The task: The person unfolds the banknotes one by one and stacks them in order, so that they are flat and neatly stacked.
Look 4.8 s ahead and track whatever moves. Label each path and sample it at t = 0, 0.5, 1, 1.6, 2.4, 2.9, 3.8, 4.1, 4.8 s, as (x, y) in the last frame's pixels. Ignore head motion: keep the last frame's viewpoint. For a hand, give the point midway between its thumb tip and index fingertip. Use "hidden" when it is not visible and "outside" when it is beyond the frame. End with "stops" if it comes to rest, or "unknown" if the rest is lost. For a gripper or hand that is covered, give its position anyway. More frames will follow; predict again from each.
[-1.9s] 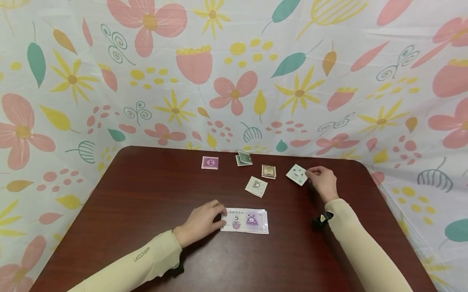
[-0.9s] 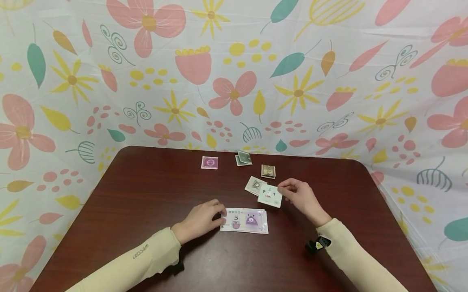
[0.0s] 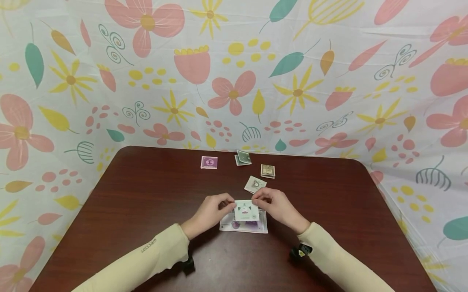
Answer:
left hand: (243, 206) (242, 204) (241, 204) (244, 202) (239, 204) (234, 204) (233, 212) stops
right hand: (261, 201) (258, 202) (257, 202) (260, 201) (269, 198) (272, 200) (268, 211) stops

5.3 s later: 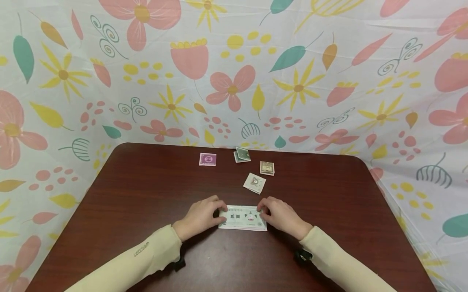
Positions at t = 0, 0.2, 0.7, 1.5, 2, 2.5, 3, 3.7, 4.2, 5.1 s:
beige one-yuan banknote: (254, 182) (254, 182) (254, 182) (254, 182) (254, 183) (252, 185) (254, 185) (257, 199) (249, 213) (243, 208)
right hand: (268, 213) (268, 211) (273, 189) (273, 182) (269, 185) (270, 183) (271, 182) (271, 190) (260, 201) (254, 196)

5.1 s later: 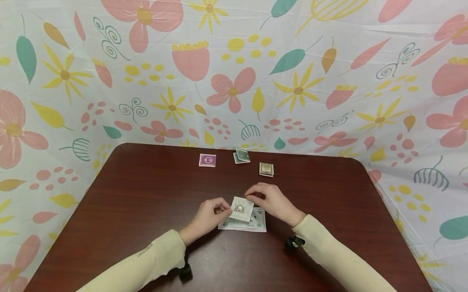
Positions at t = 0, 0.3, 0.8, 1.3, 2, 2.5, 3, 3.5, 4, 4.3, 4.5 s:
beige one-yuan banknote: (242, 208) (236, 203) (239, 203) (242, 207) (245, 214) (245, 212) (241, 211) (242, 216) stops
left hand: (239, 212) (235, 208) (236, 209) (238, 206) (236, 205) (235, 207) (231, 204) (233, 211) (233, 213) stops
right hand: (254, 197) (254, 197) (253, 198) (257, 199) (262, 204) (268, 201) (268, 204) (267, 210) (265, 212) stops

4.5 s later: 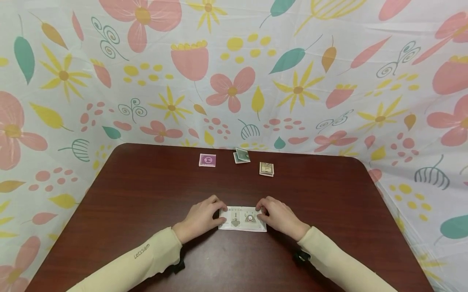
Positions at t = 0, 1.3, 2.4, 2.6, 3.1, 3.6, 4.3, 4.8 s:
magenta-purple banknote: (208, 160) (208, 160) (208, 160) (208, 162) (206, 165) (210, 172) (225, 185) (235, 190)
left hand: (234, 216) (229, 195) (211, 159) (210, 161) (209, 164) (211, 171) (226, 185) (236, 198)
right hand: (265, 213) (266, 216) (266, 216) (266, 216) (266, 216) (266, 216) (260, 206) (253, 198)

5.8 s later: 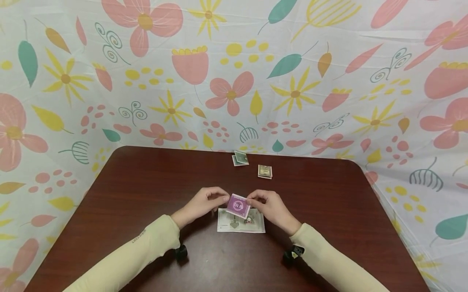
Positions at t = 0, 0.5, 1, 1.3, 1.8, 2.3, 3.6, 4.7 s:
magenta-purple banknote: (238, 206) (240, 208) (243, 208) (241, 208) (242, 206) (241, 205) (239, 220) (240, 220)
left hand: (237, 199) (241, 201) (243, 197) (241, 199) (240, 202) (232, 196) (232, 216) (233, 217)
right hand: (255, 201) (255, 200) (256, 199) (255, 199) (261, 196) (266, 194) (261, 215) (259, 191)

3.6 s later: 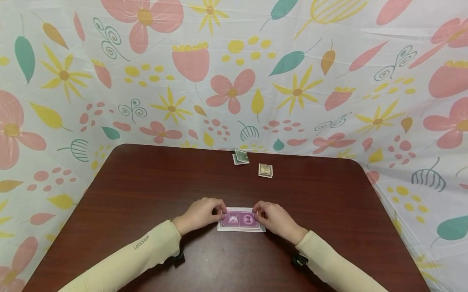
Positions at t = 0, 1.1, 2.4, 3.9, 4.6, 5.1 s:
dark green banknote: (241, 157) (241, 157) (241, 160) (242, 181) (240, 198) (238, 201)
left hand: (233, 215) (233, 217) (233, 216) (233, 217) (238, 199) (239, 201)
right hand: (262, 215) (260, 190) (252, 158) (256, 174) (255, 191) (253, 196)

